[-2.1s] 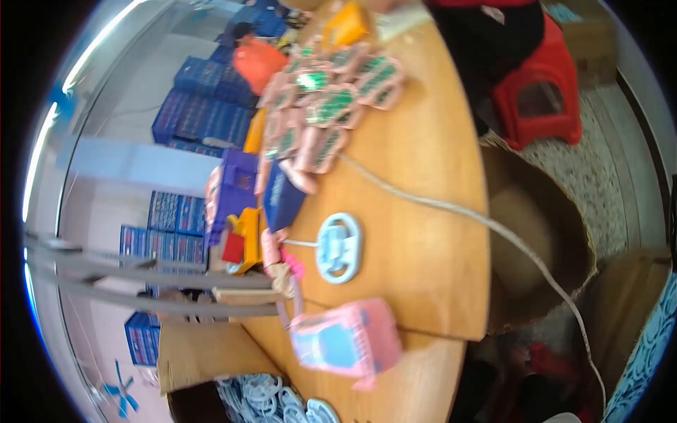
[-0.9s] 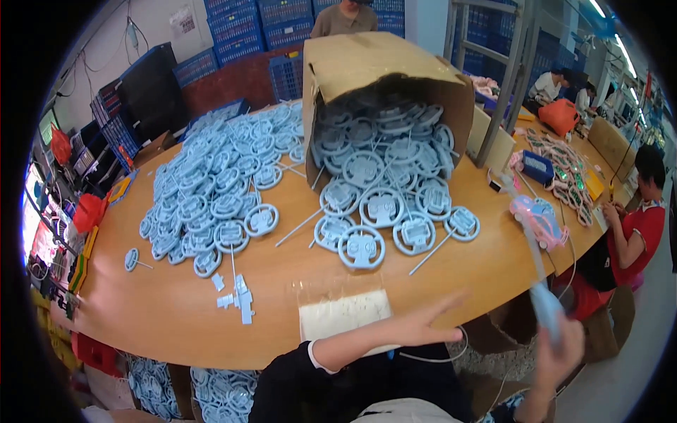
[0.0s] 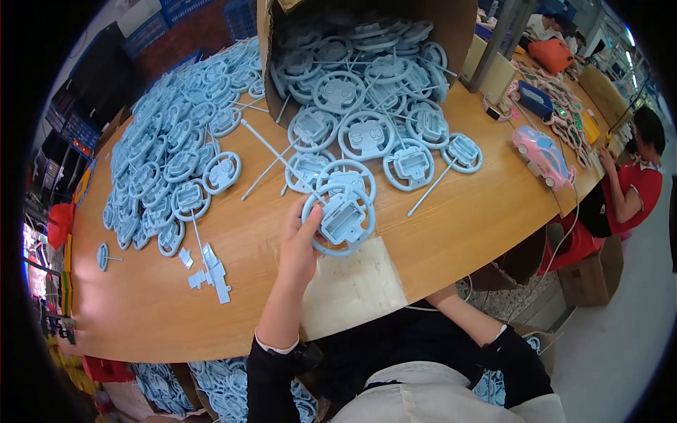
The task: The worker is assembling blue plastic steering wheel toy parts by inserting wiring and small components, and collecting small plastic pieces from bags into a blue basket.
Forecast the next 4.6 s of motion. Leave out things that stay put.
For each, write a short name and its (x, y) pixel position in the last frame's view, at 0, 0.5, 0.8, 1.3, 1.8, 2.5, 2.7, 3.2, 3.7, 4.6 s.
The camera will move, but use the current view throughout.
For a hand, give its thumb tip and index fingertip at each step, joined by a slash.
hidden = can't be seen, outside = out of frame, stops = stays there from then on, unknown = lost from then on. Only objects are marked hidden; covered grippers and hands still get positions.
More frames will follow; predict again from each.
light blue steering wheel toy with antenna: (340, 219) (342, 237) (343, 233) (354, 245) (348, 255) (354, 259) (355, 260) (346, 258) (346, 253) (364, 237)
cable with red and blue leads: hidden hidden (412, 325) (417, 249) (374, 268) (368, 270) (366, 270) (355, 268) (354, 265) (373, 255)
left hand: (318, 206)/(322, 196) (319, 220)/(327, 209) (322, 214)/(327, 206) (344, 220)/(348, 210) (350, 232)/(353, 221) (355, 237)/(356, 227) (350, 237)/(346, 227) (345, 239)/(336, 226) (329, 222)/(324, 227) (350, 223)/(361, 213)
right hand: (418, 275)/(418, 261) (407, 276)/(406, 262) (456, 330)/(450, 319) (429, 262)/(423, 255) (389, 274)/(394, 275) (383, 276)/(391, 274) (379, 278)/(386, 273) (370, 276)/(362, 248) (366, 272)/(356, 249) (379, 259)/(376, 256)

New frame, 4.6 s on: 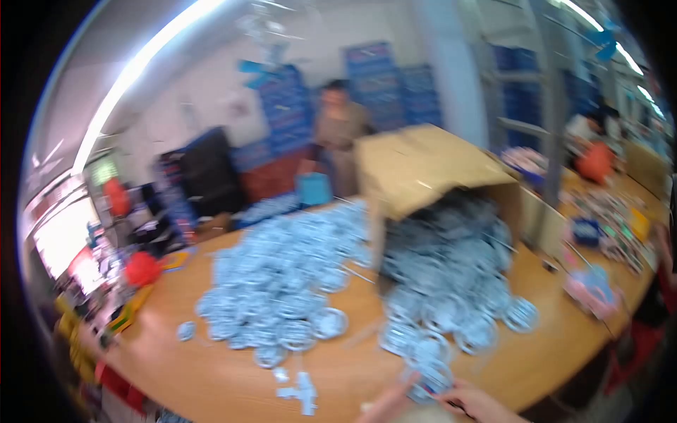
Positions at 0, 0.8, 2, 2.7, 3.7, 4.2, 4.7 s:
light blue steering wheel toy with antenna: (428, 383) (417, 379) (403, 369) (413, 378) hidden hidden hidden
cable with red and blue leads: (434, 396) (418, 387) (403, 373) (414, 387) hidden hidden hidden
blue perforated plastic basket: (313, 188) (313, 188) (313, 188) (313, 188) (313, 188) (342, 304) (358, 346)
left hand: (418, 372)/(428, 366) (407, 367)/(415, 360) (401, 361)/(413, 359) (395, 366)/(402, 361) unknown
right hand: (438, 398)/(436, 396) (430, 396)/(426, 383) (406, 385)/(407, 374) (421, 393)/(420, 387) (389, 382)/(385, 362) (328, 357)/(331, 353) (354, 402)/(349, 400)

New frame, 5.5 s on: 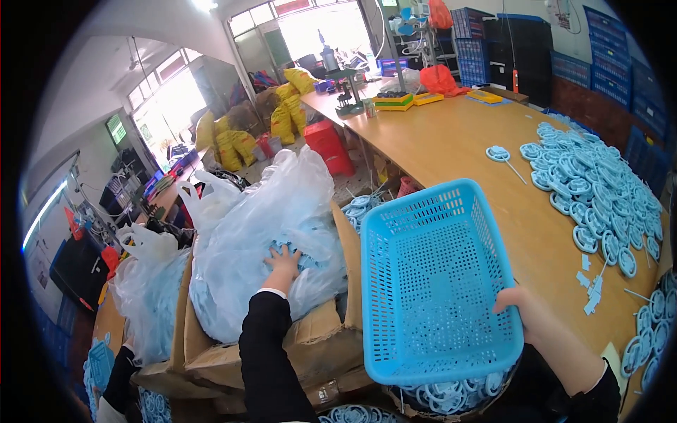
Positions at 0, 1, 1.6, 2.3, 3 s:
blue perforated plastic basket: (439, 283) (273, 168) (324, 187) (297, 244) (309, 232)
large clear plastic bag of blue pieces: (267, 245) (260, 266) (262, 278) (252, 268) (263, 265)
left hand: (300, 262)/(298, 251) (273, 283)/(273, 259) (251, 238)/(249, 240) (263, 259)/(250, 253) (264, 238)/(264, 249)
right hand: (499, 306)/(479, 288) (290, 216)/(310, 147) (252, 207)/(257, 189) (272, 263)/(270, 249) (289, 268)/(277, 244)

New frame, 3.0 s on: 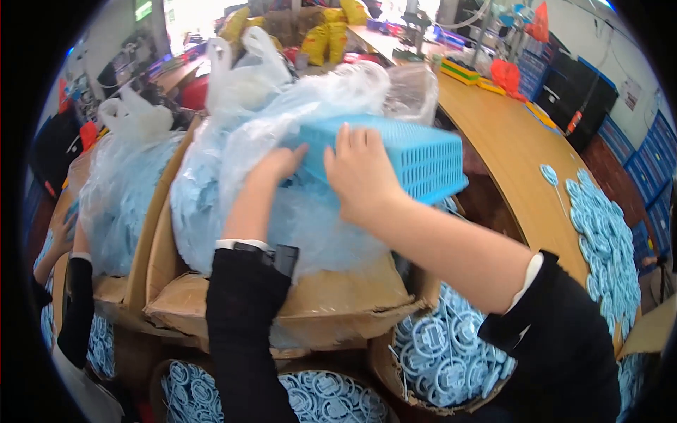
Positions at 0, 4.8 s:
large clear plastic bag of blue pieces: (284, 174) (298, 161)
round cardboard box of steering wheels: (444, 349) (429, 331)
left hand: (304, 140)/(290, 156) (423, 397)/(430, 390)

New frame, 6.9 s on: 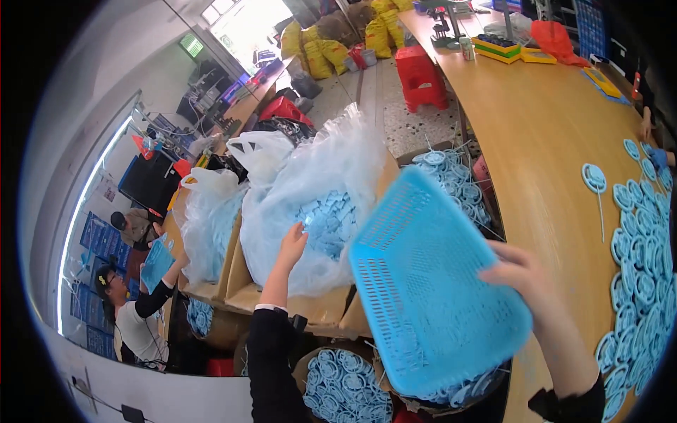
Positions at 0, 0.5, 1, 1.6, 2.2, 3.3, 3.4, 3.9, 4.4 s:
blue perforated plastic basket: (436, 283) (350, 228) (344, 221) (308, 210) (319, 208) (330, 223) (329, 222) (333, 226) (347, 222)
large clear plastic bag of blue pieces: (312, 206) (316, 200) (300, 205) (267, 202) (297, 215) (326, 219) stops
bunch of small flat blue plastic pieces: hidden hidden hidden (279, 210) (304, 224) (305, 221) (304, 222) (308, 226) (314, 225)
left hand: (306, 233)/(302, 223) (310, 232)/(300, 225) (312, 231)/(293, 216) (383, 255)/(385, 231) (326, 229)/(307, 224) (336, 223)/(323, 224) (342, 224)/(326, 223) (335, 224)/(315, 223) (333, 224)/(319, 216)
right hand: (490, 276)/(479, 251) (333, 174)/(348, 184) (322, 169)/(340, 180) (303, 193)/(324, 155) (314, 180)/(326, 154) (324, 195)/(353, 166) (323, 194)/(352, 166) (331, 196)/(358, 168) (355, 187)/(377, 163)

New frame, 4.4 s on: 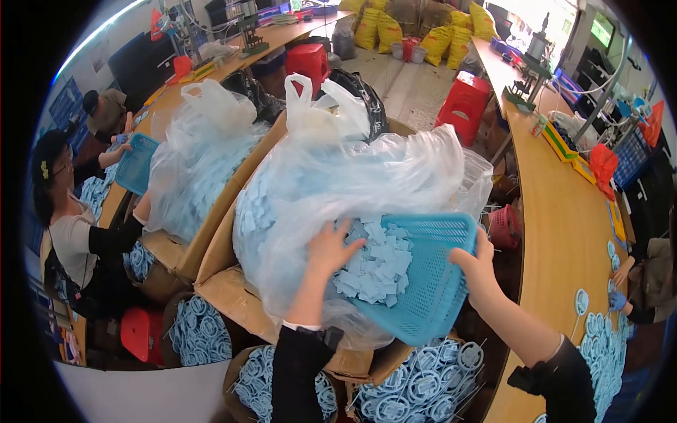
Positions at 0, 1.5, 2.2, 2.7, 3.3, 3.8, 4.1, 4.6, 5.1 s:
blue perforated plastic basket: (413, 275) (401, 280) (418, 287) (412, 287) (414, 285) (410, 287) (400, 288) (413, 291) (401, 288)
large clear plastic bag of blue pieces: (333, 217) (333, 217) (333, 217) (333, 217) (333, 217) (336, 211) (353, 206) stops
bunch of small flat blue plastic pieces: (374, 264) (367, 264) (424, 274) (438, 268) (420, 266) (450, 267) (380, 273) (418, 264) (373, 275)
left hand: (359, 243)/(342, 223) (348, 238)/(315, 214) (425, 283)/(411, 262) (339, 243)/(319, 226) (405, 278)/(395, 255) (340, 220)/(327, 201) (356, 235)/(346, 211) (397, 304)/(404, 287) (347, 229)/(317, 215)
right hand: (451, 251)/(468, 226) (414, 255)/(450, 229) (454, 295)/(467, 270) (451, 285)/(468, 257) (444, 278)/(462, 248) (438, 276)/(465, 251) (420, 289)/(453, 269) (437, 301)/(457, 276) (425, 290)/(449, 268)

